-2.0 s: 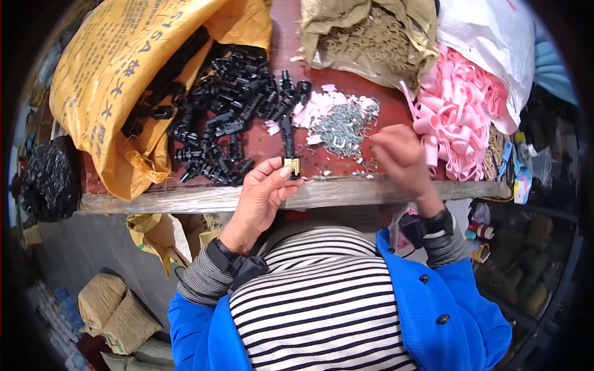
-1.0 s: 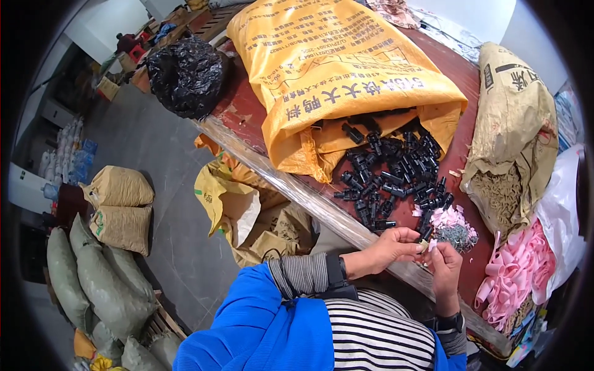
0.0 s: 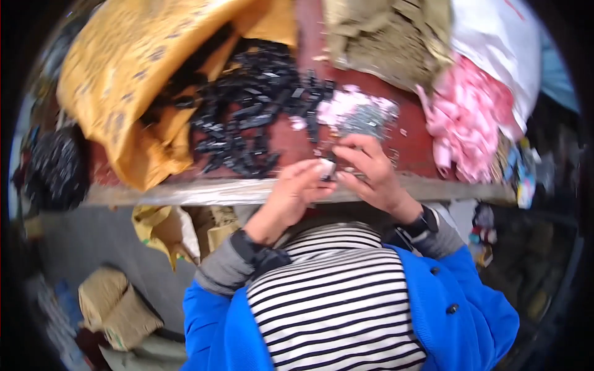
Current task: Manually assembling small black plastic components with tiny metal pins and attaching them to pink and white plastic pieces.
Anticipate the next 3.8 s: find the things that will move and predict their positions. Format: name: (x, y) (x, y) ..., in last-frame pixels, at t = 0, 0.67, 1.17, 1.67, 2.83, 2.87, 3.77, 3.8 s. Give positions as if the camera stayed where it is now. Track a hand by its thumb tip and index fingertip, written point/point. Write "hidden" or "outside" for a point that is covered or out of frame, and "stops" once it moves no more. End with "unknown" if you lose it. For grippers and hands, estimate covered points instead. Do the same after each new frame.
black plastic component: (328, 169) (334, 165) (336, 168) (339, 175) (342, 175) (342, 175) (342, 169) (342, 170)
pink plastic shell: hidden (445, 154) (483, 153) (368, 182) (348, 179) stops
small pale pink clip: (326, 167) (329, 168) (330, 171) (333, 177) hidden hidden hidden hidden
left hand: (320, 166)/(329, 164) (324, 164)/(333, 164) (323, 167)/(328, 160) (332, 174)/(335, 169) (335, 168)/(340, 163) (334, 164)/(338, 159) (342, 178)/(343, 158) (342, 178)/(343, 158)
right hand: (349, 171)/(345, 151) (443, 159)/(452, 144) (490, 150)/(482, 133) (374, 158)/(353, 165) (340, 163)/(339, 159) (339, 166)/(337, 156) (337, 193)/(330, 148) (337, 193)/(331, 149)

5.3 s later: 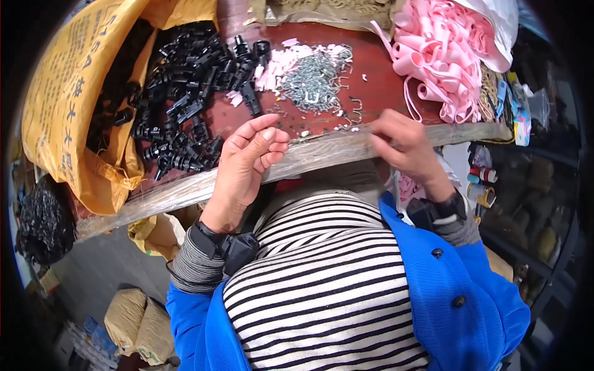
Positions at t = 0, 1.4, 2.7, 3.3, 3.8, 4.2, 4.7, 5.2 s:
black plastic component: (251, 99) (251, 99) (260, 111) (263, 119) (265, 112) (278, 113) (285, 121) (272, 123)
left hand: (266, 131)/(275, 116) (251, 118)/(253, 103) (271, 120)/(269, 112) (286, 120)/(285, 119) (267, 114)/(280, 107) (265, 119)/(281, 105) (273, 127)/(288, 119) (262, 130)/(280, 122)
right hand: (376, 138)/(376, 135) (333, 106)/(333, 102) (309, 117)/(310, 120) (291, 118)/(282, 123) (292, 118)/(288, 117) (293, 116)/(284, 79) (285, 129)/(267, 94) (275, 135)/(261, 106)

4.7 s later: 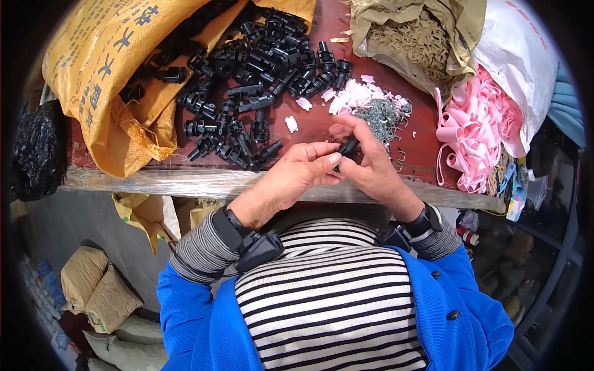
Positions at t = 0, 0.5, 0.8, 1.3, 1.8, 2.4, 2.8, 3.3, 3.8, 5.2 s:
black plastic component: (346, 151) (339, 151) (326, 146) (327, 145) (339, 140) (339, 137) (337, 138) (340, 143) (337, 144) (323, 137)
left hand: (335, 153)/(345, 149) (329, 154)/(342, 151) (316, 150)/(328, 145) (317, 149)/(326, 143) (331, 145)/(341, 137) (324, 140)/(340, 137) (325, 142)/(338, 139) (330, 145)/(344, 144) (330, 149)/(340, 146) (318, 145)/(324, 138)
right hand: (343, 159)/(338, 120) (338, 163)/(331, 130) (392, 128)/(397, 114) (395, 125)/(397, 122) (384, 131)/(380, 141) (356, 158)/(355, 157) (363, 150)/(365, 152) (352, 146)/(354, 145) (348, 149)/(350, 148) (366, 108)/(357, 118)

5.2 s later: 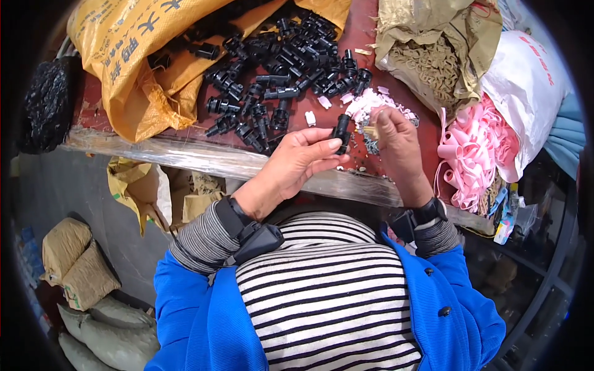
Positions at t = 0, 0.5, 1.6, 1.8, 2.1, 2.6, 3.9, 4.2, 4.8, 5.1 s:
black plastic component: (341, 134) (342, 138) (301, 115) (301, 115) (323, 130) (350, 150) (361, 156) (352, 167) (358, 173) (360, 183)
pink plastic shell: hidden hidden hidden hidden hidden hidden (448, 157) (383, 174) (369, 176) (367, 192)
small pale pink clip: (324, 102) (324, 102) (320, 100) (318, 144) (329, 145) (348, 153) (356, 159) (353, 169) hidden hidden
small tan plastic piece: (370, 132) (346, 143) (303, 123) (307, 122) (324, 135) hidden hidden hidden hidden hidden
left hand: (336, 141)/(340, 136) (335, 145)/(342, 141) (301, 128)/(305, 118) (303, 128)/(302, 113) (320, 137)/(321, 125) (341, 147)/(353, 152) (356, 152)/(359, 147) (353, 163)/(357, 157) (355, 163)/(353, 162) (357, 168)/(358, 161)
right hand: (382, 114)/(372, 122) (354, 129)/(352, 136) (326, 103)/(332, 102) (327, 143)/(334, 137) (333, 142)/(340, 138) (352, 154)/(356, 145) (451, 158)/(452, 136) (378, 189)/(374, 159) (362, 190)/(356, 157) (354, 202)/(350, 157)

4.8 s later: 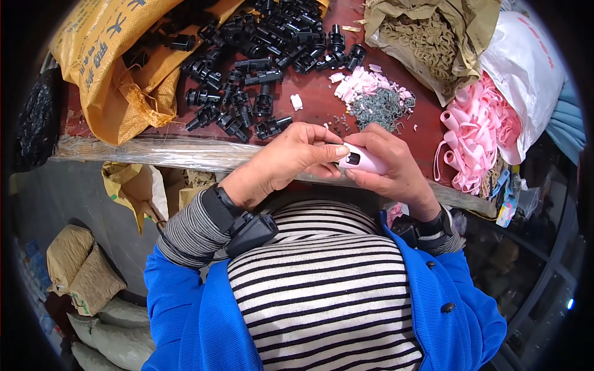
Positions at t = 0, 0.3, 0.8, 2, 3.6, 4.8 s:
black plastic component: (274, 127) (274, 127) (274, 127) (280, 122) (347, 122) (358, 139)
pink plastic shell: (363, 160) (360, 178) (380, 173) hidden hidden hidden
left hand: (346, 147)/(345, 146) (348, 153)/(350, 144) (360, 179)/(363, 150) (271, 89)/(295, 92) (366, 130)/(363, 135) (349, 130)/(359, 133)
right hand: (356, 176)/(348, 141) (347, 189)/(339, 141) (375, 176)/(375, 151) (390, 140)/(392, 137) (377, 134)/(377, 131) (367, 147)/(368, 143)

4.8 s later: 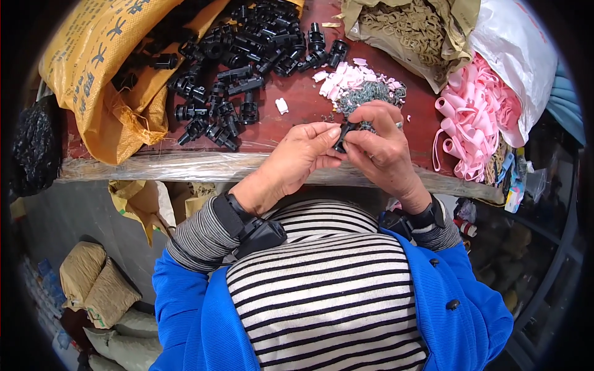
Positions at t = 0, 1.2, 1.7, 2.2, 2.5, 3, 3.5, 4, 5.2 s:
black plastic component: (344, 135) (298, 122) (296, 118) (283, 126) (279, 135) (289, 137) (305, 134) (307, 131) (329, 140)
left hand: (335, 128)/(348, 129) (292, 128)/(304, 122) (286, 127)/(297, 118) (278, 130)/(289, 122) (279, 135)/(288, 132) (279, 146)/(284, 138) (295, 139)/(304, 134) (296, 137)/(304, 131) (314, 143)/(328, 138)
right hand: (356, 143)/(356, 138) (367, 72)/(370, 62) (395, 49)/(396, 40) (402, 104)/(406, 98) (388, 135)/(394, 122) (387, 128)/(389, 121) (395, 134)/(400, 129) (387, 123)/(392, 120) (342, 151)/(337, 141)

